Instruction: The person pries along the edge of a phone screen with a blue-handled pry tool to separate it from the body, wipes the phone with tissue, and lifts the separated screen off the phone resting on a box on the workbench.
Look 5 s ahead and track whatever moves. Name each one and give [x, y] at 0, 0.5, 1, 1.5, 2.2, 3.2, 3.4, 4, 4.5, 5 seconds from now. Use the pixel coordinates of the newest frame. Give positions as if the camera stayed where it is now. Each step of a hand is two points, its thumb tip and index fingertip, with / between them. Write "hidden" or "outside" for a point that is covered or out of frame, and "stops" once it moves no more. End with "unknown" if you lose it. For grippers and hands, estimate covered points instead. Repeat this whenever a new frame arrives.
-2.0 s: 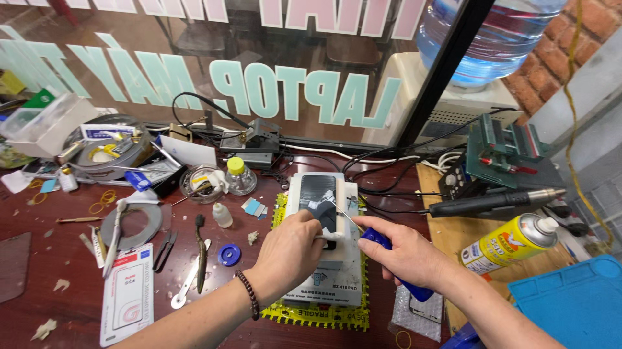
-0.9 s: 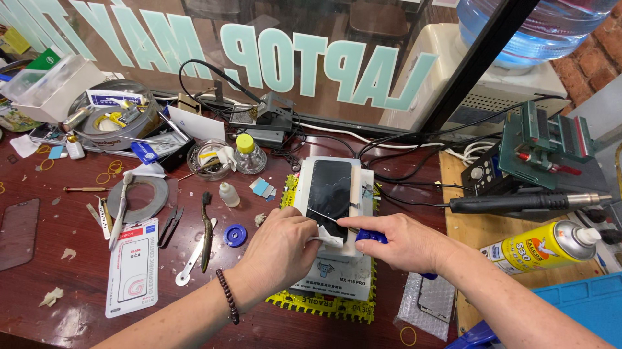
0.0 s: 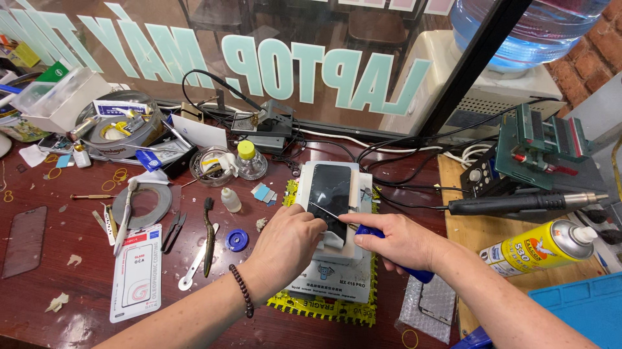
blue-handled pry tool: [375, 237] [375, 231] [369, 230] [367, 231] [368, 238] [380, 241] [381, 241] [390, 243] [390, 234] [405, 240]
left hand: [318, 240]/[318, 238] [317, 234]/[314, 223] [314, 236]/[304, 229] [314, 237]/[302, 230] [311, 238]/[302, 232] [312, 237]/[303, 229] [314, 237]/[304, 229] [327, 223]/[326, 202] [325, 225]/[323, 204] [324, 214]/[322, 212]
right hand: [357, 241]/[340, 220] [356, 236]/[341, 214] [354, 240]/[333, 216] [348, 236]/[329, 214] [346, 230]/[330, 210] [357, 225]/[343, 204] [356, 223]/[346, 203] [366, 220]/[357, 202] [383, 201]/[368, 185] [391, 209]/[375, 190]

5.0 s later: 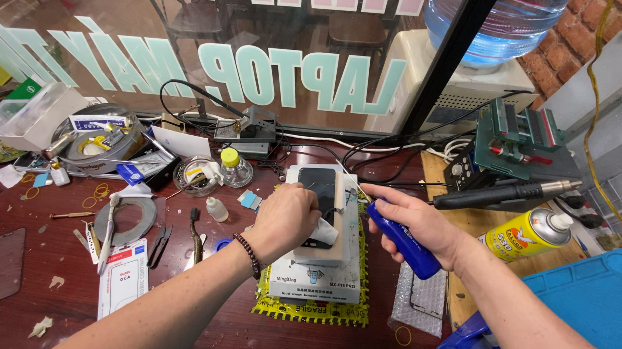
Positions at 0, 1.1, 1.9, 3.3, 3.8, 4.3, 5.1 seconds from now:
blue-handled pry tool: [395, 235] [301, 243] [347, 244] [425, 264] [397, 225] [386, 215] [380, 218]
white tissue: [323, 231] hidden [326, 218] [326, 218] [312, 215] [322, 226] [320, 196]
left hand: [314, 214]/[312, 213] [293, 162]/[297, 162] [249, 178]/[251, 187] [259, 227]/[258, 222] [285, 208]/[288, 200] [313, 226]/[309, 210] [319, 204]/[311, 205]
right hand: [379, 205]/[362, 187] [287, 200]/[285, 192] [318, 214]/[323, 193] [403, 228]/[402, 214] [375, 222]/[369, 198] [362, 213]/[356, 188] [358, 221]/[352, 195]

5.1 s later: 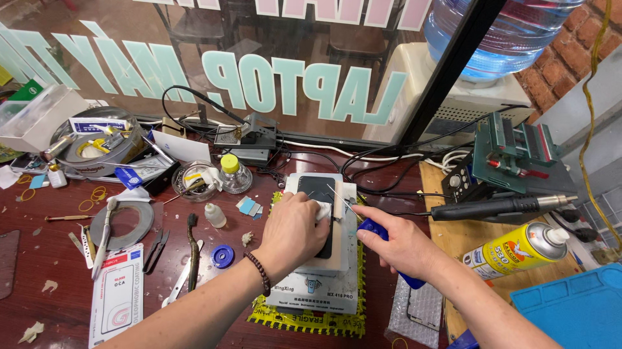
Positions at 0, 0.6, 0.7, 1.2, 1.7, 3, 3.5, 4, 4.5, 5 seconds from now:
blue-handled pry tool: [379, 235] [374, 233] [374, 233] [378, 231] [377, 229] [375, 226] [370, 226] [388, 216] [397, 237] [370, 255]
left hand: [321, 219]/[313, 220] [321, 223]/[320, 218] [319, 222]/[320, 218] [319, 222]/[319, 219] [318, 222]/[319, 218] [324, 223]/[325, 218] [324, 223]/[324, 218] [326, 216]/[325, 216] [325, 225]/[320, 218] [325, 183]/[333, 186]
right hand: [359, 237]/[353, 211] [360, 237]/[348, 213] [360, 237]/[347, 212] [359, 234]/[351, 207] [358, 230]/[351, 205] [359, 226]/[351, 201] [353, 225]/[346, 198] [371, 216]/[366, 188] [377, 233]/[370, 205] [353, 221]/[335, 203]

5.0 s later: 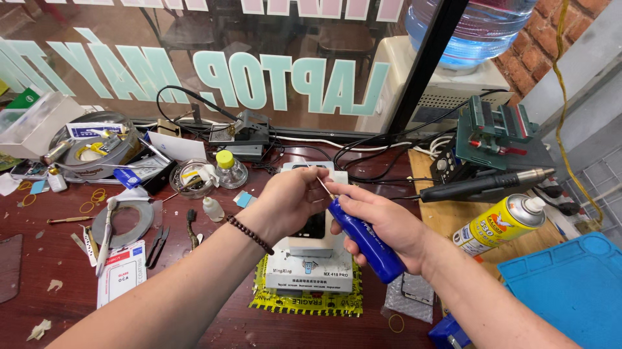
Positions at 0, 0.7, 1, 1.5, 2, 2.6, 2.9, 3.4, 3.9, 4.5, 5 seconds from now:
blue-handled pry tool: [360, 233] [321, 229] [313, 222] [309, 210] [366, 246] [386, 257] [389, 256] [373, 214] [366, 214] [365, 210] [369, 230]
left hand: [315, 170]/[323, 173] [313, 171]/[319, 170] [313, 163]/[317, 161] [296, 136]/[300, 133] [251, 210]/[251, 210] [242, 236]/[253, 229] [245, 222]/[251, 220] [344, 208]/[334, 189] [347, 214]/[324, 199] [343, 214]/[325, 198] [322, 159]/[327, 168]
right hand: [342, 200]/[325, 188] [317, 193]/[306, 202] [307, 183]/[297, 191] [288, 168]/[288, 165] [340, 209]/[341, 194] [363, 214]/[367, 202] [359, 212]/[364, 201] [356, 212]/[357, 187] [352, 215]/[350, 189] [347, 208]/[348, 185] [352, 205]/[342, 184]

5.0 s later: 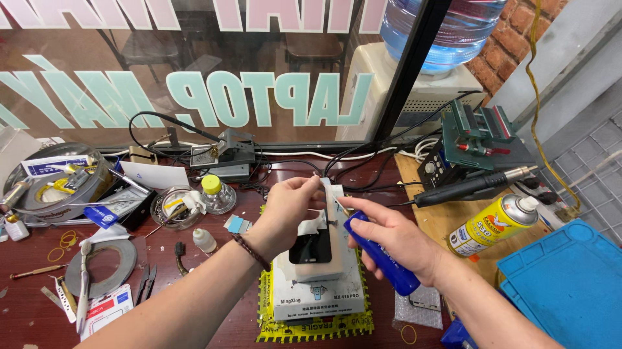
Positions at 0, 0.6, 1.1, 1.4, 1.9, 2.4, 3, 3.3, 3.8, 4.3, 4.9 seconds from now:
blue-handled pry tool: [373, 247] [306, 234] [352, 240] [384, 254] [399, 265] [393, 250] [357, 209] [345, 210] stops
white tissue: [311, 224] [311, 224] [311, 224] [311, 224] [311, 224] [311, 224] [309, 209] [307, 217] [307, 216] [309, 214] [313, 215]
black phone screen: [311, 238] [311, 238] [311, 238] [311, 238] [311, 238] [311, 238] [311, 238] [311, 238] [311, 238] [311, 238] [305, 202]
left hand: [317, 179]/[322, 187] [281, 169]/[282, 171] [232, 195]/[231, 200] [224, 238]/[224, 239] [234, 259]/[240, 258] [242, 242]/[242, 227] [301, 215]/[299, 212] [302, 241]/[304, 228] [305, 248]/[303, 233] [304, 248]/[303, 233] [313, 241]/[306, 236]
right hand: [355, 225]/[341, 203] [285, 223]/[282, 204] [324, 232]/[328, 208] [354, 237]/[354, 217] [368, 243]/[374, 223] [366, 247]/[363, 220] [343, 219]/[327, 194] [337, 220]/[316, 199] [338, 221]/[308, 205] [334, 221]/[310, 203] [337, 222]/[315, 203]

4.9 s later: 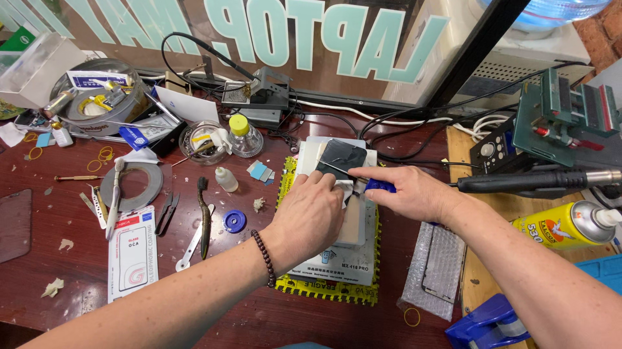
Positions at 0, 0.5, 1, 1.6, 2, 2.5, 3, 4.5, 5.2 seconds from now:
blue-handled pry tool: [382, 187] [382, 193] [387, 192] [395, 192] [389, 194] [387, 195] [410, 193] [315, 205] [415, 251]
white tissue: [344, 191] [347, 191] [345, 192] [345, 191] [345, 191] [345, 191] [346, 189] hidden [336, 203]
left hand: [339, 213]/[333, 206] [330, 203]/[335, 200] [337, 201]/[332, 191] [339, 201]/[334, 189] [340, 201]/[334, 190] [339, 202]/[334, 190] [340, 197]/[332, 186] [291, 113]/[297, 111] [270, 202]/[260, 216]
right hand: [369, 198]/[349, 172] [368, 201]/[350, 175] [374, 201]/[357, 175] [380, 201]/[364, 174] [376, 200]/[361, 174] [375, 200]/[361, 175] [390, 190]/[375, 159] [289, 165]/[295, 141] [389, 217]/[390, 194]

